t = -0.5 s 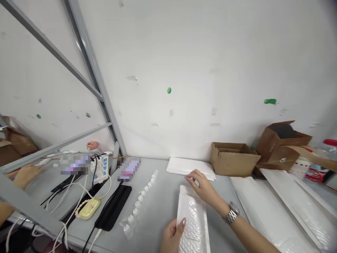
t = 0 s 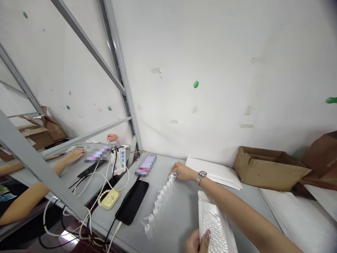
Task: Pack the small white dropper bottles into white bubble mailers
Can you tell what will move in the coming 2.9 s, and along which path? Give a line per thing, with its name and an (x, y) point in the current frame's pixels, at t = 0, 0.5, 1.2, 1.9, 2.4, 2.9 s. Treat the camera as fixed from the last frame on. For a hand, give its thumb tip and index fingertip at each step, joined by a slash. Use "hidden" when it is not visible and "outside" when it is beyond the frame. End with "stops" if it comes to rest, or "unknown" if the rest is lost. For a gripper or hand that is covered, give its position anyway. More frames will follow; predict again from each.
white bubble mailer: hidden hidden (235, 241) (224, 247) (216, 245) (225, 235)
small white dropper bottle: (173, 176) (183, 168) (254, 209) hidden hidden hidden
small white dropper bottle: (171, 180) (171, 180) (171, 180) (171, 180) (173, 177) (231, 196)
right hand: (176, 176)/(170, 176) (185, 171)/(184, 168) (243, 199)/(239, 204) (202, 176)/(197, 175) (173, 169)/(172, 172) (242, 187)/(235, 191)

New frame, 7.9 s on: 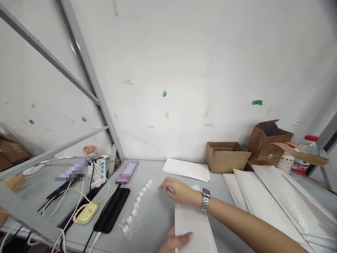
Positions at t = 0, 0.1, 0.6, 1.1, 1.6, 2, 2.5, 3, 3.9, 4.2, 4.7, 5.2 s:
white bubble mailer: (193, 223) (185, 224) (169, 223) (192, 217) (210, 222) (191, 225) (173, 228) (187, 222) (194, 227) (183, 233) (175, 232) (195, 224)
small white dropper bottle: (151, 182) (151, 182) (151, 180) (198, 184) hidden hidden hidden hidden hidden hidden hidden hidden
small white dropper bottle: (148, 186) (148, 186) (148, 186) (148, 186) (148, 186) (148, 186) (147, 187) (185, 186) hidden hidden hidden hidden
small white dropper bottle: (145, 190) (145, 190) (145, 190) (145, 190) (145, 190) (145, 190) (145, 190) (145, 190) (145, 190) (145, 190) (146, 189) (192, 191)
left hand: (189, 231)/(192, 227) (185, 236)/(187, 225) (170, 218)/(171, 219) (192, 224)/(189, 222) (198, 215)/(202, 222) (183, 213)/(185, 222) (167, 215)/(170, 225) (181, 217)/(184, 221) (185, 219)/(188, 231) (177, 218)/(177, 233) (171, 221)/(175, 231) (188, 219)/(192, 219)
right hand: (168, 189)/(158, 191) (159, 178)/(153, 175) (151, 172)/(150, 176) (203, 177)/(199, 181) (206, 194)/(213, 204) (175, 177)/(175, 179) (145, 182)/(144, 184) (189, 177)/(188, 182) (187, 198)/(198, 209) (154, 183)/(150, 181) (147, 178)/(146, 181) (194, 183)/(195, 188)

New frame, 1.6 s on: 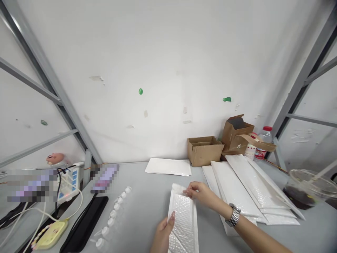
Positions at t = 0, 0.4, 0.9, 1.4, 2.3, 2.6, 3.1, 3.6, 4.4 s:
white bubble mailer: (183, 219) (168, 224) (151, 230) (164, 222) (169, 226) (160, 233) (153, 234) (170, 223) (181, 218)
small white dropper bottle: (128, 190) (128, 190) (126, 192) (164, 186) hidden hidden hidden hidden hidden
small white dropper bottle: (124, 195) (124, 195) (124, 195) (124, 195) (124, 195) (124, 195) (125, 195) (170, 189) hidden
left hand: (176, 212)/(181, 217) (162, 213)/(166, 220) (146, 218)/(151, 226) (160, 217)/(164, 219) (164, 218)/(168, 229) (156, 220)/(157, 234) (150, 223)/(156, 231) (166, 218)/(171, 216) (169, 197)/(172, 192)
right hand: (184, 190)/(191, 198) (155, 177)/(155, 180) (124, 187)/(123, 189) (168, 176)/(167, 181) (166, 197)/(177, 206) (133, 187)/(129, 186) (126, 183)/(125, 186) (173, 181)/(174, 186) (193, 190)/(189, 186)

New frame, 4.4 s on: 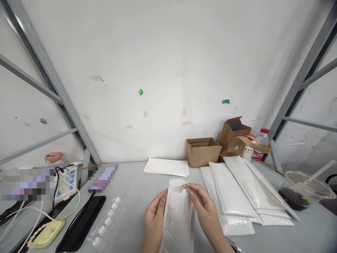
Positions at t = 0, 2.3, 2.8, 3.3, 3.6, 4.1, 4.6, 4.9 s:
white bubble mailer: (178, 216) (190, 216) (187, 218) (200, 201) (238, 175) (227, 182) stops
right hand: (190, 190)/(186, 185) (185, 178)/(190, 187) (193, 188)/(204, 199) (219, 181)/(219, 185) (248, 193)/(242, 188) (208, 184)/(206, 182) (181, 170)/(178, 169) (183, 169)/(181, 171)

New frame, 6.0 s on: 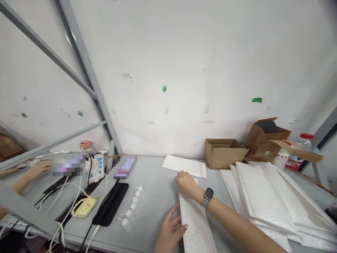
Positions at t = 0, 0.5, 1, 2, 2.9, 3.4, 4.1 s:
white bubble mailer: (195, 221) (179, 218) (177, 211) (177, 211) (180, 207) (190, 193) (192, 203)
small white dropper bottle: (140, 190) (140, 190) (174, 189) hidden (185, 205) (192, 179) (189, 180)
small white dropper bottle: (126, 225) (126, 225) (126, 225) hidden (183, 205) (190, 178) (189, 183)
left hand: (186, 226)/(183, 204) (170, 223)/(170, 209) (117, 211)/(114, 197) (116, 206)/(115, 195) (171, 207)/(167, 194) (184, 177)/(182, 172) (110, 219)/(98, 212)
right hand: (180, 182)/(176, 183) (142, 184)/(137, 179) (173, 188)/(169, 188) unknown

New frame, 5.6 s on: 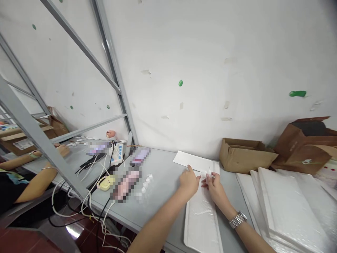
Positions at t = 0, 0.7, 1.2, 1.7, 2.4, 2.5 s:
white bubble mailer: (202, 214) (198, 204) (197, 204) (198, 218) (192, 217) (192, 217)
small white dropper bottle: (207, 175) (214, 171) (215, 173) hidden hidden hidden
small white dropper bottle: (205, 176) (213, 175) (215, 173) hidden hidden hidden
left hand: (198, 176)/(188, 166) (209, 186)/(206, 182) (206, 177)/(204, 181) (149, 189)/(147, 179) (128, 188)/(128, 177) (125, 189)/(124, 177)
right hand: (206, 174)/(209, 175) (215, 172)/(215, 170) (213, 173)/(214, 173) (199, 190)/(201, 189) (160, 175)/(156, 170) (155, 173)/(152, 168)

